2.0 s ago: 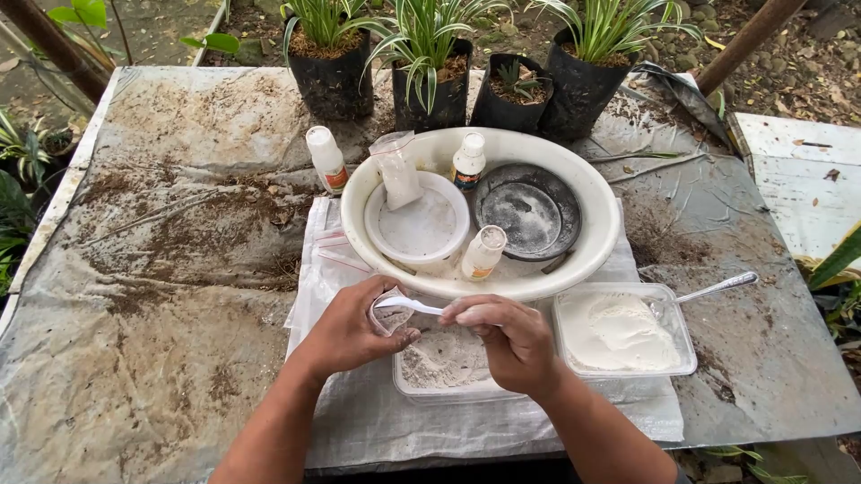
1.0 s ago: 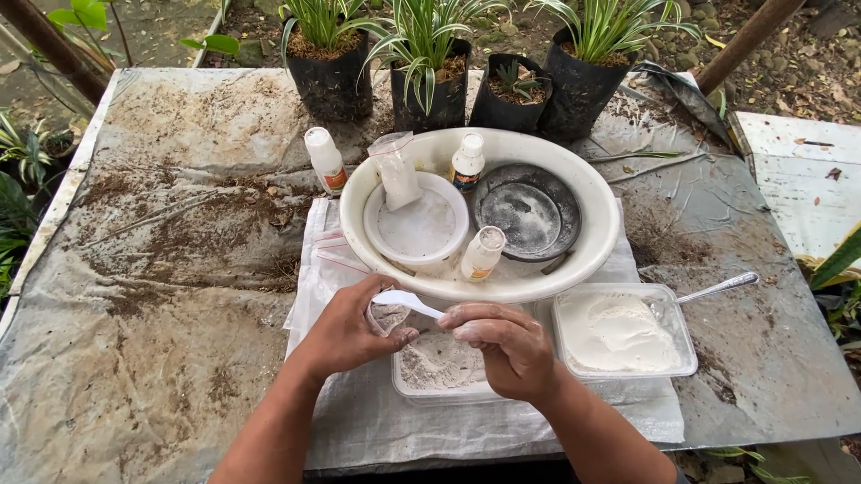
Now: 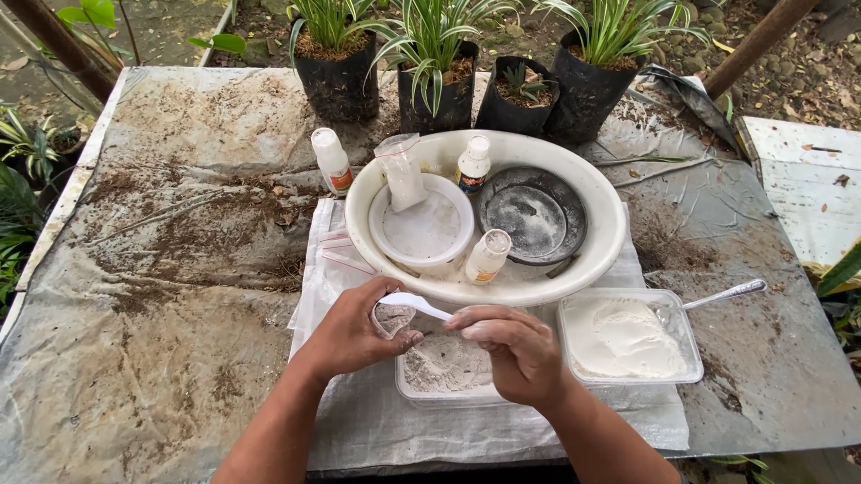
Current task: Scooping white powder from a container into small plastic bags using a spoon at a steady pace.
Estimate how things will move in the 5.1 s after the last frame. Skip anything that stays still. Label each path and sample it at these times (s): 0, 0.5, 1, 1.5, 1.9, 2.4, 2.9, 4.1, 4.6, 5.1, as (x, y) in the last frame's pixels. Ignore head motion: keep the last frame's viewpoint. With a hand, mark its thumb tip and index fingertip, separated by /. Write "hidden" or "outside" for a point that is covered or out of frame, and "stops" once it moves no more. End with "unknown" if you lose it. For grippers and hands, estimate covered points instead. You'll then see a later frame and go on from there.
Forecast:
white plastic spoon: (432, 311) (442, 318) (429, 316) (436, 312) (429, 317) (427, 318) (427, 314) (439, 320) (456, 333) (447, 287)
left hand: (421, 337)/(419, 292) (421, 338)/(417, 293) (421, 338)/(414, 301) (421, 339)/(416, 292) (419, 336)/(416, 299) (420, 338)/(414, 301) (422, 339)/(419, 286) (421, 338)/(413, 294) (409, 331)/(402, 288) (401, 342)/(399, 282)
right hand: (485, 331)/(467, 338) (491, 336)/(474, 327) (476, 333)/(459, 331) (479, 326)/(462, 321) (480, 333)/(466, 341) (474, 337)/(458, 340) (469, 337)/(456, 340) (485, 350)/(468, 350) (445, 309)/(443, 265) (378, 342)/(399, 330)

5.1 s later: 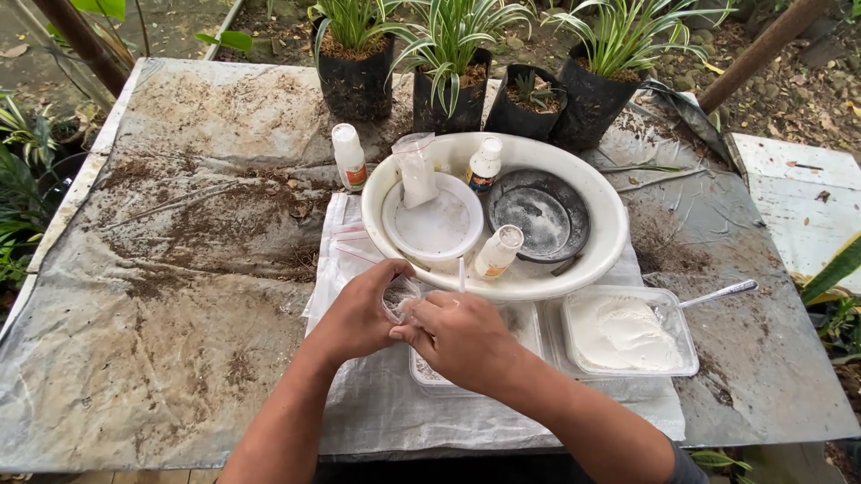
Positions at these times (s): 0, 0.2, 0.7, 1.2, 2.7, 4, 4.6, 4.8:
white plastic spoon: (461, 280) (461, 280) (461, 280) (461, 280) (461, 280) hidden (460, 332) (460, 327)
small clear zip bag of powder: (400, 298) (396, 302) (388, 314) (388, 303) (390, 288) (365, 289) (379, 276) (381, 276)
left hand: (414, 332)/(414, 274) (411, 348)/(412, 267) (366, 300)/(371, 300) (364, 284)/(368, 288) (373, 263)/(376, 269) (408, 293)/(399, 256) (401, 308)/(391, 243) (399, 310)/(389, 238)
right hand: (396, 329)/(415, 319) (409, 323)/(410, 320) (414, 315)/(412, 316) (414, 289)/(416, 296) (418, 275)/(428, 283) (364, 267)/(374, 275) (447, 289)/(465, 264) (453, 278)/(465, 251)

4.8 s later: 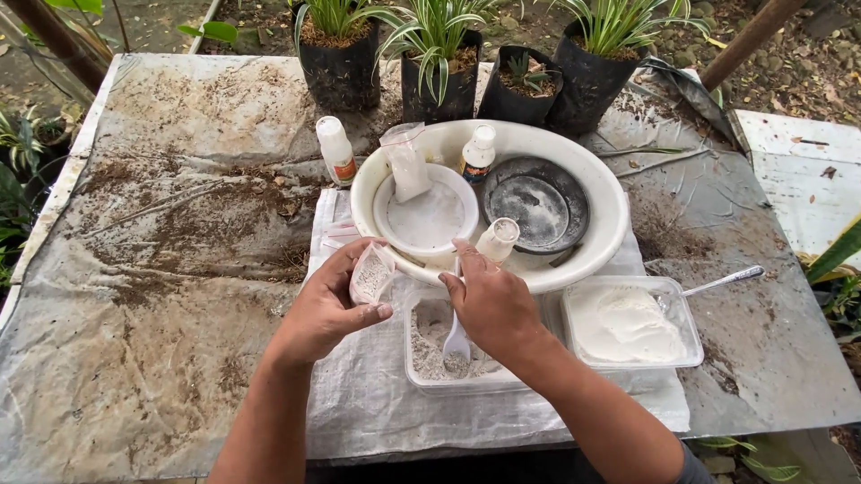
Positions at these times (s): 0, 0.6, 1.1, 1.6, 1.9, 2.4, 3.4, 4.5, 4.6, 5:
white plastic spoon: (456, 325) (471, 309) (460, 308) (481, 298) (508, 287) (474, 248) (455, 284) (496, 245) (493, 238) (458, 245)
small clear zip bag of powder: (371, 276) (372, 271) (374, 268) (377, 274) (390, 280) (397, 284) (383, 269) (394, 281) stops
left hand: (391, 311)/(379, 236) (393, 300)/(379, 236) (394, 299)/(380, 234) (394, 309)/(382, 246) (405, 317)/(394, 255) (413, 319)/(402, 262) (399, 304)/(377, 252) (415, 313)/(397, 256) stops
right hand: (447, 274)/(459, 245) (479, 279)/(473, 281) (473, 281)/(467, 286) (510, 256)/(499, 263) (567, 245)/(551, 245) (527, 217)/(515, 221) (451, 251)/(451, 261) (545, 190)/(535, 192) (545, 188)/(532, 193) (486, 224)/(481, 226)

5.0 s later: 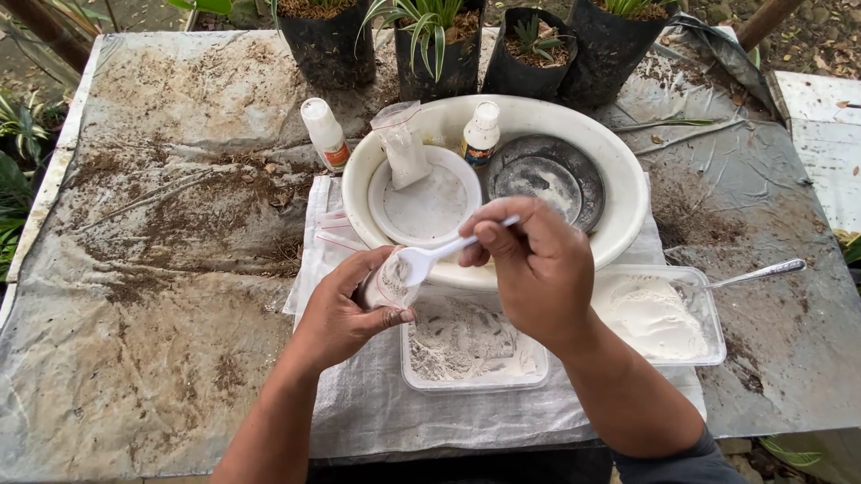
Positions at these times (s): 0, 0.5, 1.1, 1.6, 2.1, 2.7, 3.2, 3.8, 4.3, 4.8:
white plastic spoon: (451, 247) (490, 259) (440, 341) (460, 353) (516, 340) (503, 376) (483, 338) (449, 328) (451, 325) (474, 313)
small clear zip bag of powder: (390, 282) (384, 273) (369, 265) (373, 268) (375, 272) (388, 281) (384, 278) (392, 283) stops
left hand: (414, 311)/(399, 250) (409, 297)/(397, 247) (394, 281)/(379, 238) (395, 285)/(380, 242) (397, 298)/(391, 248) (400, 314)/(404, 258) (396, 314)/(400, 252) (404, 316)/(410, 260) (405, 316)/(411, 260) (406, 316)/(402, 252)
right hand: (482, 222)/(478, 223) (525, 238)/(518, 233) (454, 377)/(449, 364) (462, 405)/(459, 391) (504, 383)/(503, 368) (483, 425)/(479, 410) (492, 374)/(490, 362) (461, 374)/(451, 360) (465, 359)/(454, 348) (491, 324)/(481, 315)

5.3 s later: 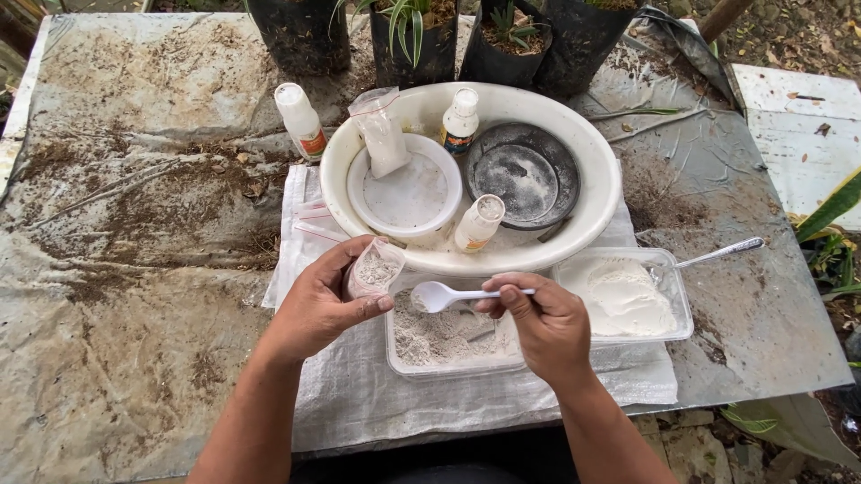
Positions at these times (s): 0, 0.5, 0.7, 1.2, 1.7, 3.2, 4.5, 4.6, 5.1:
white plastic spoon: (467, 294) (495, 277) (455, 273) (428, 288) (480, 311) (487, 290) (411, 269) (395, 278) (397, 271)
right hand: (501, 288)/(486, 287) (572, 274)/(549, 266) (486, 289)/(475, 276) (462, 339)/(455, 328) (514, 316)/(500, 309) (540, 295)/(522, 288) (418, 294)/(415, 277) (403, 312)/(393, 301) (425, 303)/(414, 296)

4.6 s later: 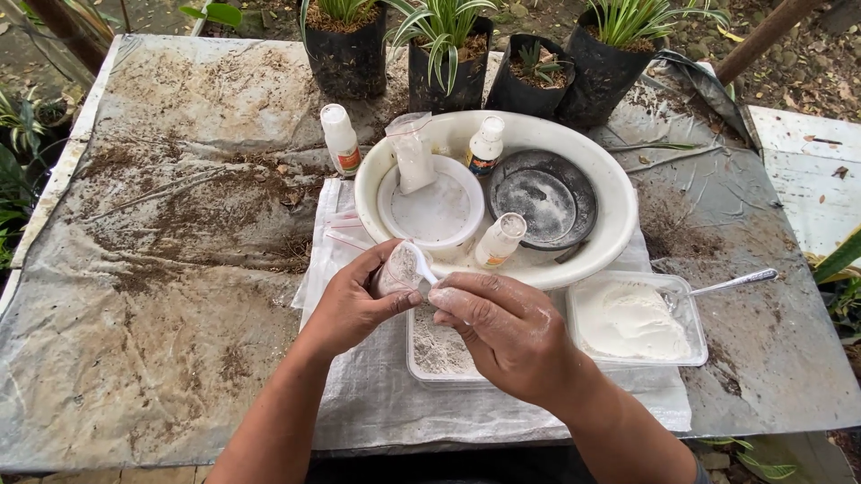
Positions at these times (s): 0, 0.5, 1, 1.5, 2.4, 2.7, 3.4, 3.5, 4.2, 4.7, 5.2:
white plastic spoon: (430, 278) (433, 272) (441, 268) (455, 271) (448, 270) (455, 284) (446, 273) (449, 279) (489, 311) (473, 300) (516, 279)
left hand: (426, 296)/(413, 242) (418, 295)/(406, 242) (417, 301)/(405, 244) (416, 301)/(406, 244) (414, 308)/(406, 249) (414, 308)/(405, 248) (419, 310)/(408, 246) (419, 310)/(408, 246) (412, 300)/(400, 241) (414, 300)/(397, 238) (417, 305)/(401, 244)
right hand: (437, 310)/(428, 299) (458, 302)/(447, 296) (474, 290)/(461, 289) (499, 285)/(481, 281) (487, 283)/(473, 279) (499, 300)/(483, 291) (483, 288)/(473, 278) (496, 295)/(480, 285) (516, 309)/(506, 306) (495, 288)/(485, 295) (590, 269)/(572, 263)

